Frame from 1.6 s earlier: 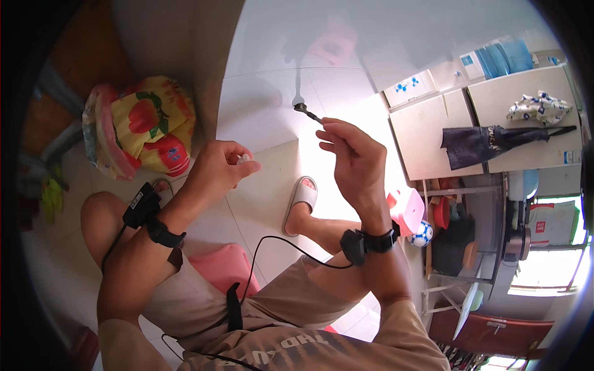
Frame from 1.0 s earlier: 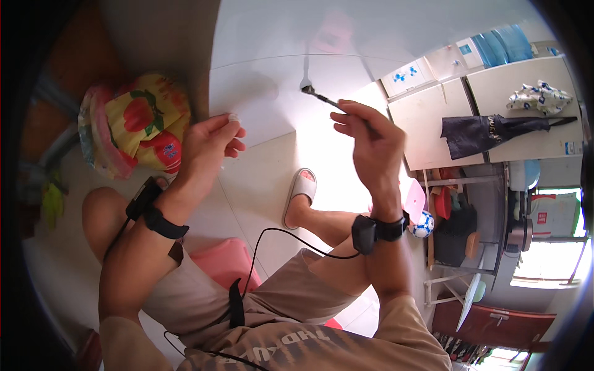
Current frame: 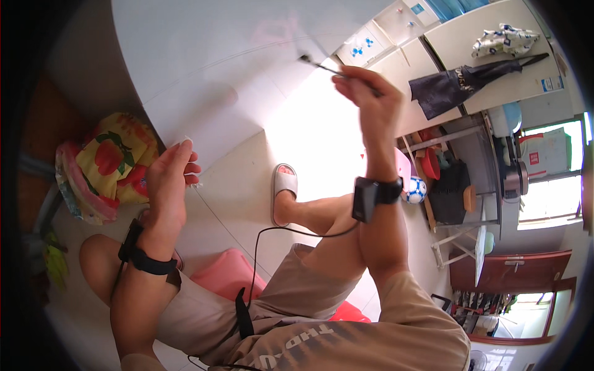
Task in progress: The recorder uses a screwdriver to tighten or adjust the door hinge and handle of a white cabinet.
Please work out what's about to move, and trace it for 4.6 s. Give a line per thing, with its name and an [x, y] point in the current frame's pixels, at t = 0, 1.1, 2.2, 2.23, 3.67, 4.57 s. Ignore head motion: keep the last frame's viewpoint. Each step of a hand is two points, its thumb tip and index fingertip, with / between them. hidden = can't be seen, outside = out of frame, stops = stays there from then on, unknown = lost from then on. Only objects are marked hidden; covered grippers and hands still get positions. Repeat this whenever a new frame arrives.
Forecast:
small dark long-handled brush: [332, 71] [329, 73] [212, 139] [207, 140] [250, 105] [272, 91]
small white tissue wad: [186, 139] hidden [189, 151] [185, 151] [194, 142] [198, 146]
left hand: [189, 142]/[192, 145] [204, 133]/[207, 140] [195, 152]/[199, 158] [193, 150]/[198, 156] [203, 140]/[205, 146] [206, 146]/[209, 150]
right hand: [359, 80]/[348, 71] [361, 75]/[351, 68] [242, 154]/[218, 148] [240, 154]/[216, 148] [278, 115]/[262, 114] [309, 102]/[290, 100]

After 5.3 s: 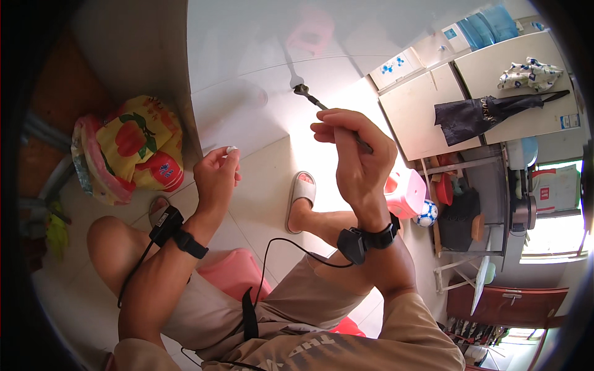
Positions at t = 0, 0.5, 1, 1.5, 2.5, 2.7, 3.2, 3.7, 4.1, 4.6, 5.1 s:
small dark long-handled brush: [320, 106] [273, 122] [234, 153] [264, 131] [272, 121] [303, 109] [347, 93] [380, 83] [370, 91] [341, 95] [248, 137]
small white tissue wad: [231, 149] [236, 164] [229, 152] [222, 139] [216, 145] [218, 143] [215, 145] [212, 146] [212, 146] [214, 149] [215, 152]
left hand: [236, 151]/[236, 153] [244, 165]/[243, 166] [262, 194]/[261, 199] [227, 137]/[230, 143] [224, 143]/[228, 150] [225, 143]/[230, 151] [222, 146]/[224, 150] [216, 146]/[218, 152] [213, 147]/[216, 154] [215, 146]/[218, 151] [220, 151]/[222, 154]
right hand: [337, 125]/[322, 118] [306, 146]/[286, 140] [260, 186]/[238, 181] [286, 160]/[269, 153] [306, 141]/[286, 136] [326, 127]/[309, 120] [375, 105]/[360, 96] [407, 98]/[396, 85] [394, 102]/[384, 88] [374, 103]/[358, 91] [286, 146]/[260, 144]

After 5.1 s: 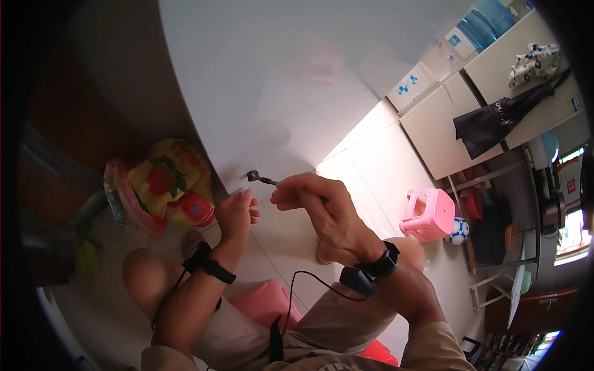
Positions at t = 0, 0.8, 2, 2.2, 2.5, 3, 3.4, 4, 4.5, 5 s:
small dark long-handled brush: [268, 181] [263, 186] [287, 171] [296, 163] [314, 152] [352, 133] [342, 145] [367, 129] [344, 143] [344, 143]
small white tissue wad: [243, 191] [257, 201] [239, 190] [239, 190] [239, 190] [238, 189] [241, 191] [244, 202] [237, 200] [242, 190]
left hand: [248, 190]/[251, 193] [261, 201]/[264, 204] [244, 191]/[247, 193] [242, 190]/[245, 192] [240, 191]/[243, 194] [242, 190]/[245, 192] [243, 192]/[246, 193] [244, 203]/[244, 205] [237, 199]/[237, 203] [247, 193]/[244, 191]
right hand: [304, 187]/[281, 186] [294, 202]/[276, 197] [305, 191]/[289, 185] [318, 178]/[299, 176] [339, 159]/[322, 156] [382, 141]/[363, 133] [370, 142]/[352, 135] [390, 130]/[378, 121] [371, 133]/[358, 127] [367, 123]/[352, 121]

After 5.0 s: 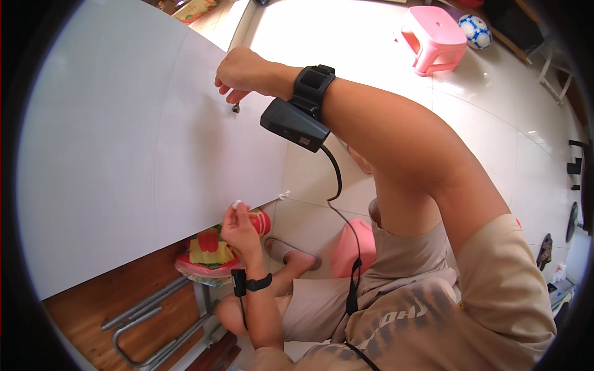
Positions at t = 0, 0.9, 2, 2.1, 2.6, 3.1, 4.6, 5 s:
small dark long-handled brush: [237, 107] hidden hidden [224, 189] [226, 211] [229, 170] [233, 66] [245, 45]
small white tissue wad: [237, 204] [219, 66] [260, 225] [266, 222] [256, 222] [246, 222] [256, 211] [246, 208]
left hand: [240, 204]/[241, 202] [217, 67]/[214, 64] [263, 228]/[258, 225] [270, 223]/[266, 221] [288, 238]/[285, 231] [248, 222]/[245, 220] [259, 211]/[255, 207] [248, 209]/[243, 205]
right hand: [227, 75]/[222, 86] [248, 26]/[249, 36] [250, 186]/[247, 187] [258, 208]/[257, 200] [264, 228]/[258, 218] [252, 197]/[252, 187] [238, 55]/[234, 62] [249, 35]/[242, 37]

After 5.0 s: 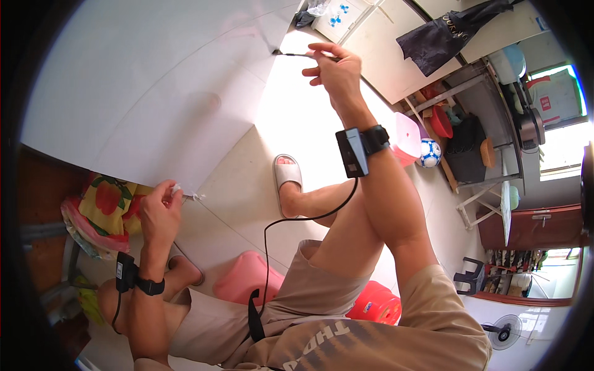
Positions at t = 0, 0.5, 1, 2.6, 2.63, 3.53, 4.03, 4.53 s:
small dark long-handled brush: [301, 55] [263, 77] [188, 146] [154, 179] [151, 178] [161, 158] [168, 154] [176, 140]
small white tissue wad: [175, 188] [172, 169] [177, 162] [142, 176] [144, 176] [162, 178] [146, 175] [161, 174]
left hand: [178, 191]/[173, 184] [177, 170]/[180, 171] [174, 160]/[180, 161] [140, 178]/[151, 176] [143, 179]/[154, 177] [160, 177]/[172, 177] [146, 176]/[156, 175] [161, 173]/[171, 175]
right hand: [312, 52]/[304, 47] [278, 68]/[269, 66] [206, 136]/[197, 133] [191, 190]/[179, 186] [188, 193]/[178, 189] [199, 170]/[189, 170] [211, 169]/[187, 173] [218, 161]/[195, 161]

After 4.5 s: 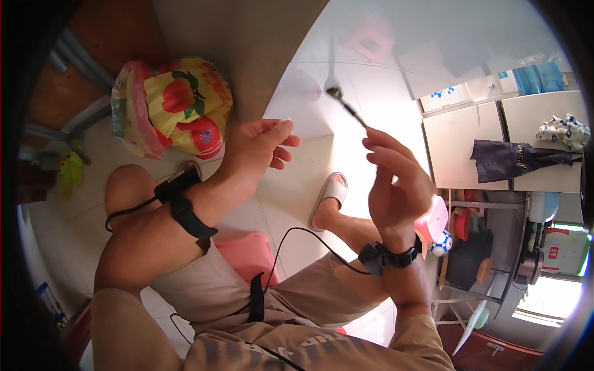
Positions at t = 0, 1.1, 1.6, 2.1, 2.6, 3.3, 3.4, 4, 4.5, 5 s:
small dark long-handled brush: [355, 115] [334, 118] [329, 118] [362, 113] [366, 110] [354, 112] [336, 118] [312, 126] [287, 132] [295, 129]
small white tissue wad: [287, 122] [277, 112] [272, 115] [279, 117] [283, 129] [290, 137] [287, 138] [285, 136] [304, 207] [295, 212]
left hand: [291, 121]/[291, 129] [277, 113]/[280, 120] [278, 117]/[279, 122] [283, 119]/[283, 125] [289, 129]/[288, 135] [294, 139]/[293, 145] [292, 139]/[291, 144] [290, 138]/[290, 143] [306, 209]/[301, 210] [297, 217]/[292, 213]
right hand: [371, 156]/[369, 145] [351, 161]/[351, 155] [355, 150]/[353, 146] [375, 148]/[375, 142] [380, 138]/[382, 132] [371, 143]/[369, 134] [357, 144]/[352, 134] [338, 156]/[330, 149] [310, 162]/[301, 151] [316, 165]/[306, 154]

